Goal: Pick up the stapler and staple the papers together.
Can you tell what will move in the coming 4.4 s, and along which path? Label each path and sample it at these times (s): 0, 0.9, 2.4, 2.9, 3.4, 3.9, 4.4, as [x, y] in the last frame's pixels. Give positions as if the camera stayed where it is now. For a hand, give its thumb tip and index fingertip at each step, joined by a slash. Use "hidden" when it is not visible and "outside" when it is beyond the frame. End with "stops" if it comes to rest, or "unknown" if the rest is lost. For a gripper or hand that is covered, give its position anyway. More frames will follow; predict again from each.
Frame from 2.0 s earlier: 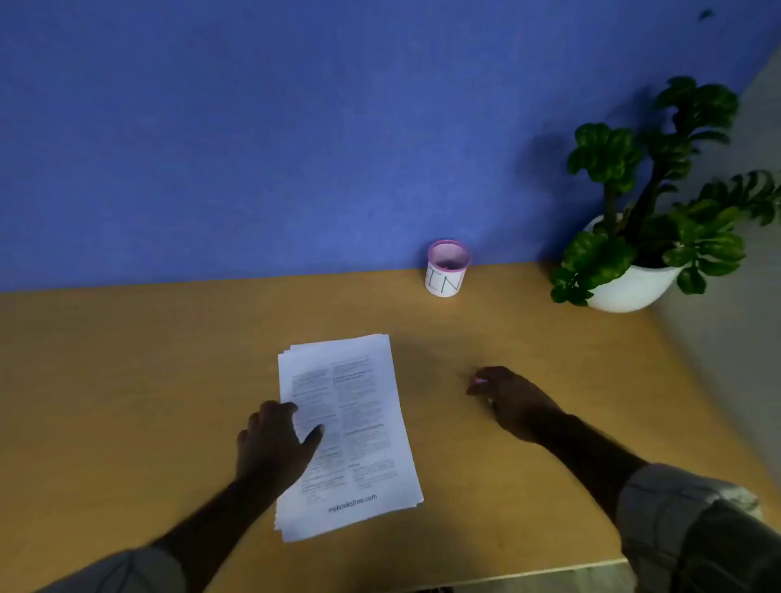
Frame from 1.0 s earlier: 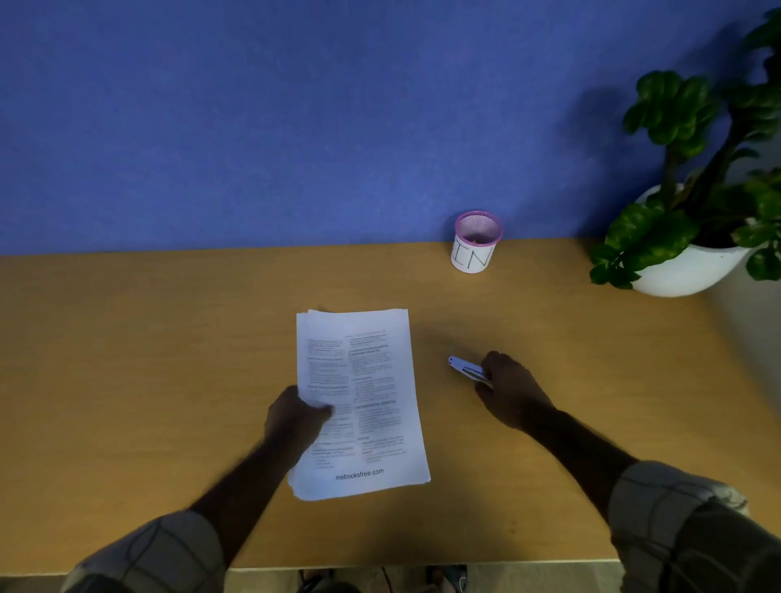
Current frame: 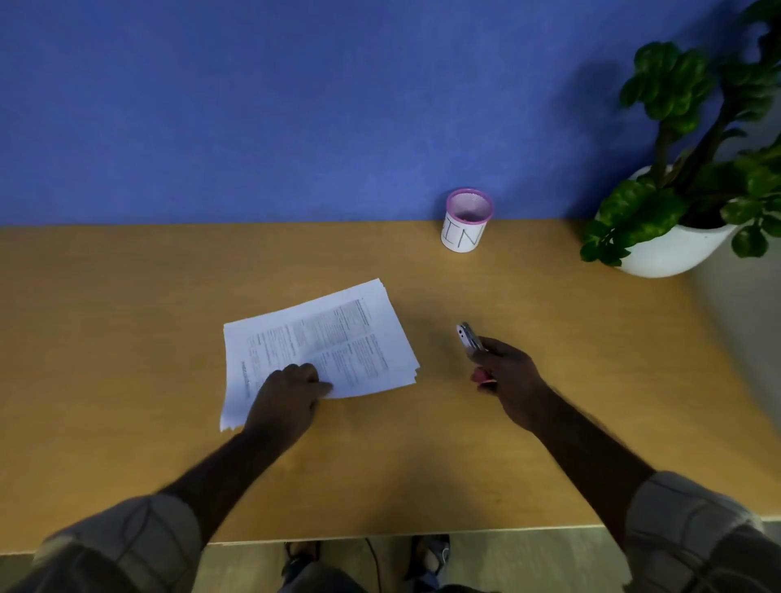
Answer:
small pink and silver stapler: [475, 350] [436, 377] [412, 381] [415, 378] [413, 370] [415, 377] [410, 378]
left hand: [307, 405]/[325, 393] [390, 380]/[391, 345] [400, 387]/[397, 347] stops
right hand: [467, 351]/[465, 341] [441, 383]/[429, 365] [422, 390]/[412, 369] [428, 387]/[418, 369] [421, 379]/[414, 361] [426, 384]/[416, 369] [421, 384]/[410, 367]

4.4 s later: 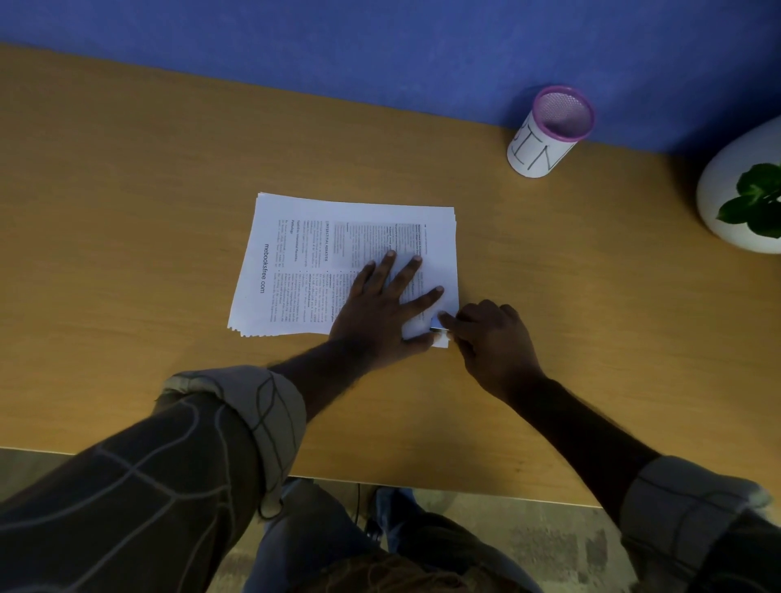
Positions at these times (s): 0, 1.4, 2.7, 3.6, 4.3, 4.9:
small pink and silver stapler: [444, 326] [447, 327] [454, 319] [442, 327] [456, 321] [465, 336]
right hand: [457, 335]/[446, 314] [462, 343]/[454, 317] [446, 312]/[440, 308] [445, 331]/[442, 314] [444, 317]/[444, 315] [454, 313]/[451, 312]

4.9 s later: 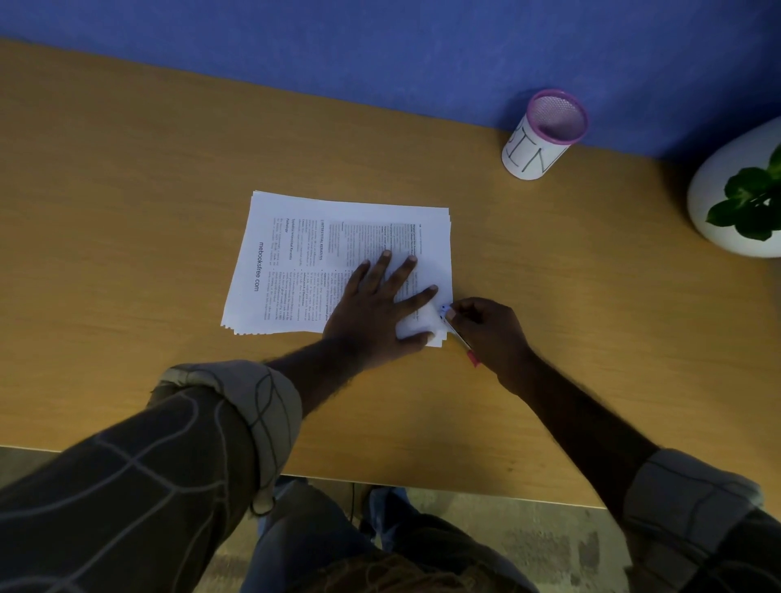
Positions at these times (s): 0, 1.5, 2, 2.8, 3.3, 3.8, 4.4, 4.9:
small pink and silver stapler: [459, 335] [442, 326] [439, 328] [440, 327] [441, 323] [438, 323] [449, 324] [440, 323]
right hand: [448, 313]/[445, 311] [449, 332]/[442, 317] stops

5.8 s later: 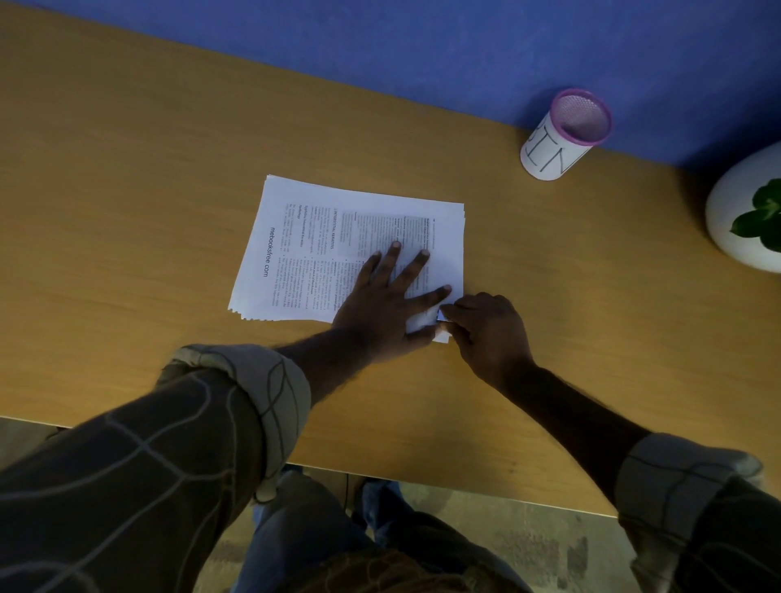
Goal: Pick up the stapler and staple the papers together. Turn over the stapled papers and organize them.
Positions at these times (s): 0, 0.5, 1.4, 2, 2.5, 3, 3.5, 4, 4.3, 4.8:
stack of printed papers: [351, 257] [351, 257] [351, 257] [351, 257] [351, 257] [351, 257] [351, 288] [356, 273] [395, 230] [316, 243]
small pink and silver stapler: [447, 317] [470, 315] [448, 319] [449, 328] [477, 302] [465, 312] [475, 317] [489, 331] [547, 259] [466, 323]
left hand: [436, 329]/[442, 285] [434, 336]/[442, 284] [433, 331]/[443, 283] [432, 333]/[442, 285] [432, 335]/[443, 284] [436, 348]/[438, 279] [430, 355]/[434, 289] [405, 313]/[421, 283] [388, 225]/[396, 203] [405, 193]/[429, 152]
right hand: [449, 325]/[446, 316] [470, 323]/[463, 304] [456, 329]/[446, 313] [455, 329]/[444, 320] [480, 308]/[473, 290] [444, 321]/[456, 323] [456, 321]/[465, 331] [466, 290]/[469, 296] [502, 237]/[520, 207] [437, 322]/[435, 302]

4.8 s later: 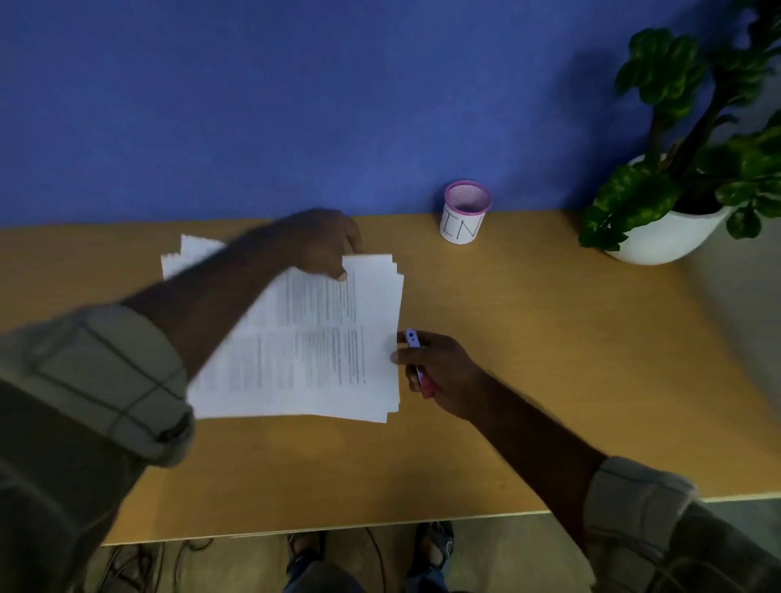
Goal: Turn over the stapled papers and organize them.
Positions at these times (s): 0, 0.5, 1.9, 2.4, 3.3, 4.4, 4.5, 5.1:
stack of printed papers: [293, 333] [335, 351] [330, 336] stops
small pink and silver stapler: [420, 362] [457, 384] [418, 351] [417, 351] [424, 350] [415, 353] [422, 346] [441, 332]
left hand: [345, 279]/[356, 249] [402, 370]/[385, 335] [410, 362]/[407, 332] [410, 362]/[407, 333] [411, 359]/[411, 334] [410, 360]/[410, 333] [410, 361]/[409, 332] [411, 360]/[399, 324]
right hand: [396, 366]/[393, 353] [453, 357]/[448, 374] [424, 359]/[420, 352] [423, 363]/[420, 352] [422, 349]/[418, 348] [427, 359]/[420, 348] [430, 356]/[424, 343] [448, 335]/[444, 328]

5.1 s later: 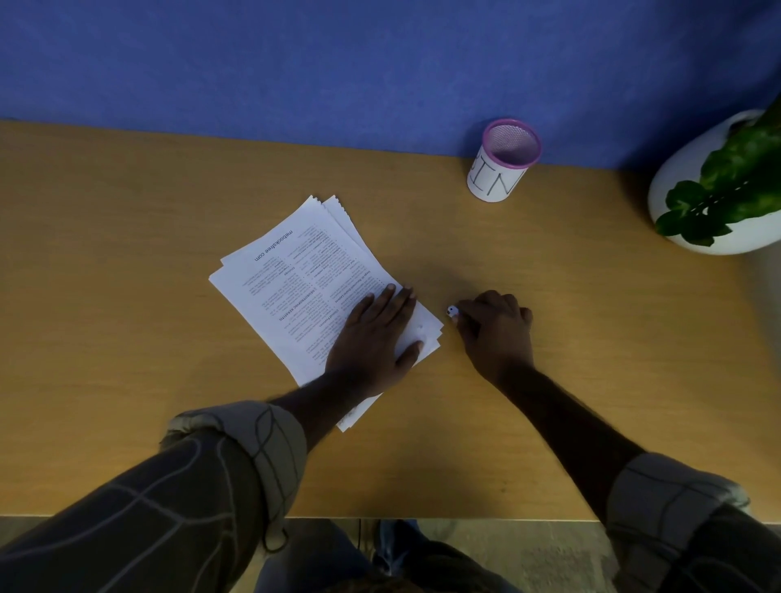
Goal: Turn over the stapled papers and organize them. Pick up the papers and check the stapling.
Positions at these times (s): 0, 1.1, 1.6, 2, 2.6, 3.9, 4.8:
stack of printed papers: [325, 303] [325, 303] [325, 303] [325, 303] [325, 303] [312, 389] [411, 304]
small pink and silver stapler: [458, 314] hidden [478, 336] stops
left hand: [417, 339]/[407, 294] [414, 339]/[407, 298] [416, 339]/[404, 295] [417, 339]/[403, 293] [417, 340]/[403, 295] [383, 355]/[362, 303] [355, 201]/[371, 167]
right hand: [464, 316]/[460, 306] [418, 326]/[422, 308] [447, 283]/[447, 288] [500, 180]/[492, 190] [536, 128]/[532, 127] [490, 315]/[497, 293] [469, 320]/[456, 259]

